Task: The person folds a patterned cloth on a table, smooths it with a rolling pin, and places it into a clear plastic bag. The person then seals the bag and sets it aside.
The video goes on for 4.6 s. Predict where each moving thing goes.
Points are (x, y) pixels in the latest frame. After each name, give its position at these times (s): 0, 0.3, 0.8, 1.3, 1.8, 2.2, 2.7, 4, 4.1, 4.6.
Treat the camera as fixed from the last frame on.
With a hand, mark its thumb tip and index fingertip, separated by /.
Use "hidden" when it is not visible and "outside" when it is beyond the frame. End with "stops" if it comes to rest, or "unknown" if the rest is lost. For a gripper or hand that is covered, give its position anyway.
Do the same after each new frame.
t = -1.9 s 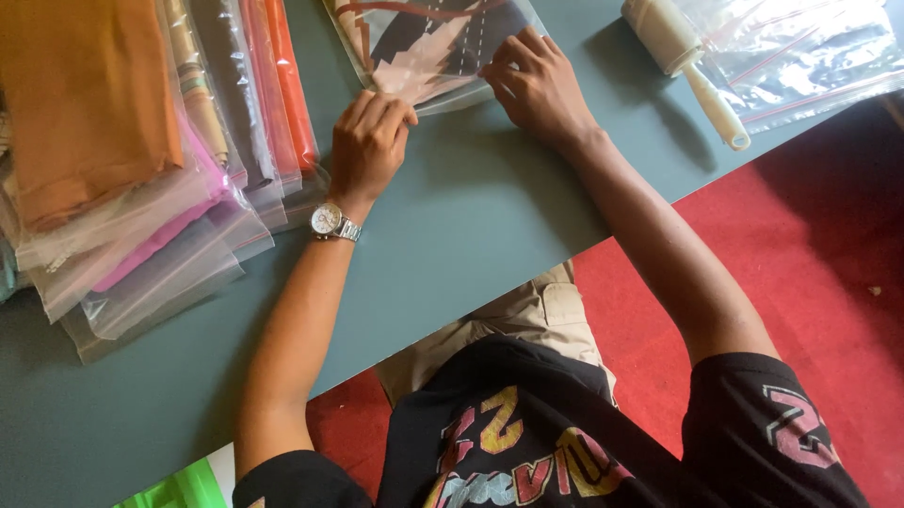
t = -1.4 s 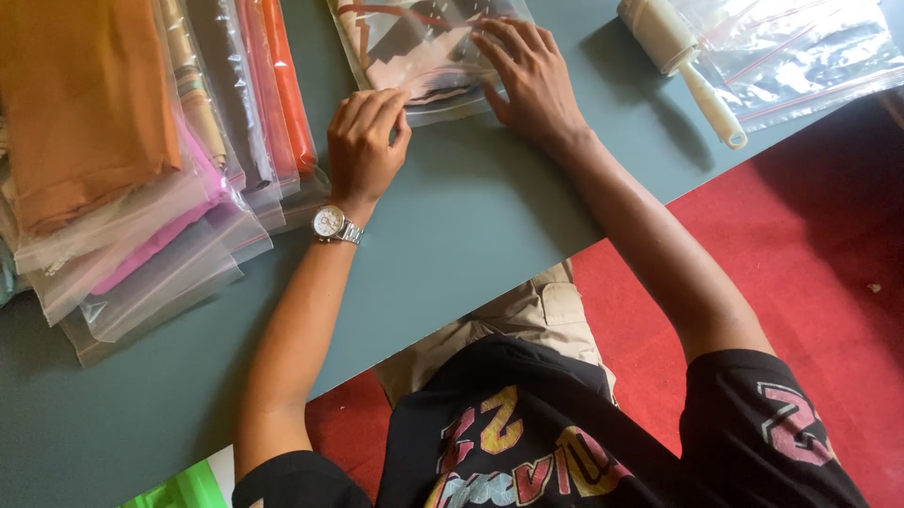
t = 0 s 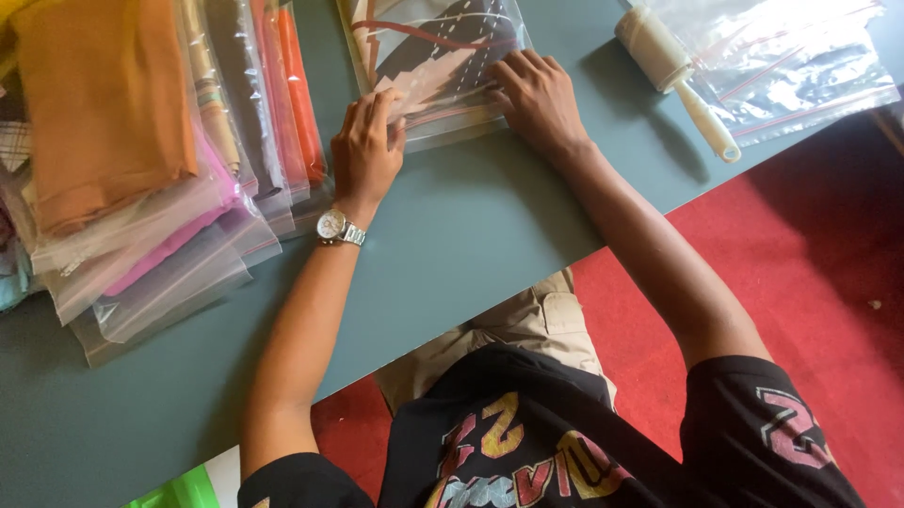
left hand: (394, 120)/(398, 99) (411, 139)/(412, 113) (408, 118)/(415, 113) (413, 124)/(416, 120) (407, 122)/(408, 120) (414, 121)/(405, 130) (415, 123)/(405, 136) (416, 123)/(408, 135) (416, 121)/(407, 133) (420, 122)/(415, 120)
right hand: (497, 89)/(492, 76) (496, 106)/(484, 72) (481, 92)/(476, 103) (467, 123)/(462, 93) (424, 118)/(430, 120) (423, 114)/(426, 122) (419, 116)/(422, 127) (427, 111)/(437, 130) (426, 112)/(434, 129) (436, 105)/(447, 130)

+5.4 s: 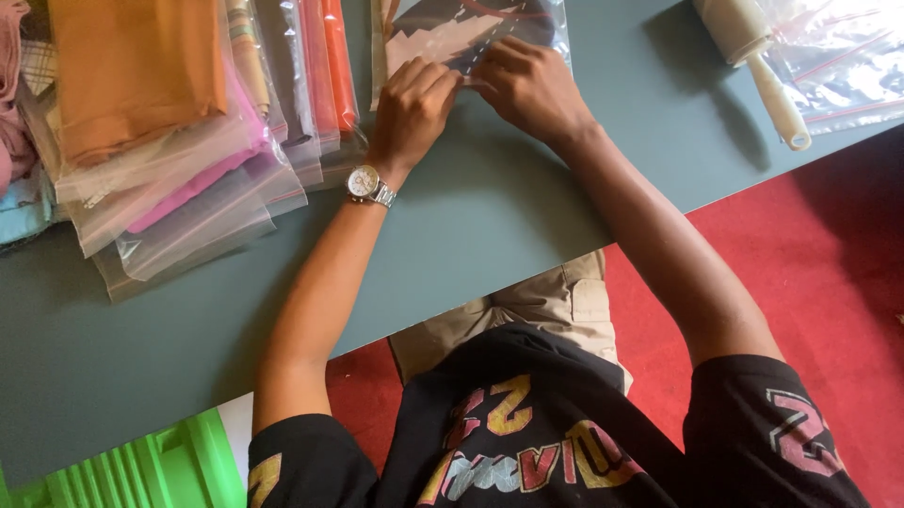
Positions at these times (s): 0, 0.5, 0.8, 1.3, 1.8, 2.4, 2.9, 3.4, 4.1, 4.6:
clear zip bag with patterned cloth: (469, 25) (451, 32) (450, 32) (445, 32) (441, 34) (435, 35) (428, 40) (430, 41) (428, 39) (503, 98)
left hand: (462, 73)/(454, 84) (463, 76)/(456, 83) (462, 76)/(454, 91) (462, 76)/(455, 87) (470, 78)/(461, 87) (459, 78)/(466, 71) (469, 77)/(465, 83) (474, 81)/(474, 86) (465, 77)/(463, 64) (433, 61)/(384, 29)
right hand: (472, 70)/(486, 80) (466, 73)/(490, 86) (478, 65)/(495, 89) (471, 80)/(472, 77) (477, 68)/(495, 88) (494, 68)/(506, 88) (480, 79)/(494, 80) (476, 81)/(488, 91) (496, 69)/(505, 86) (599, 15)/(605, 5)

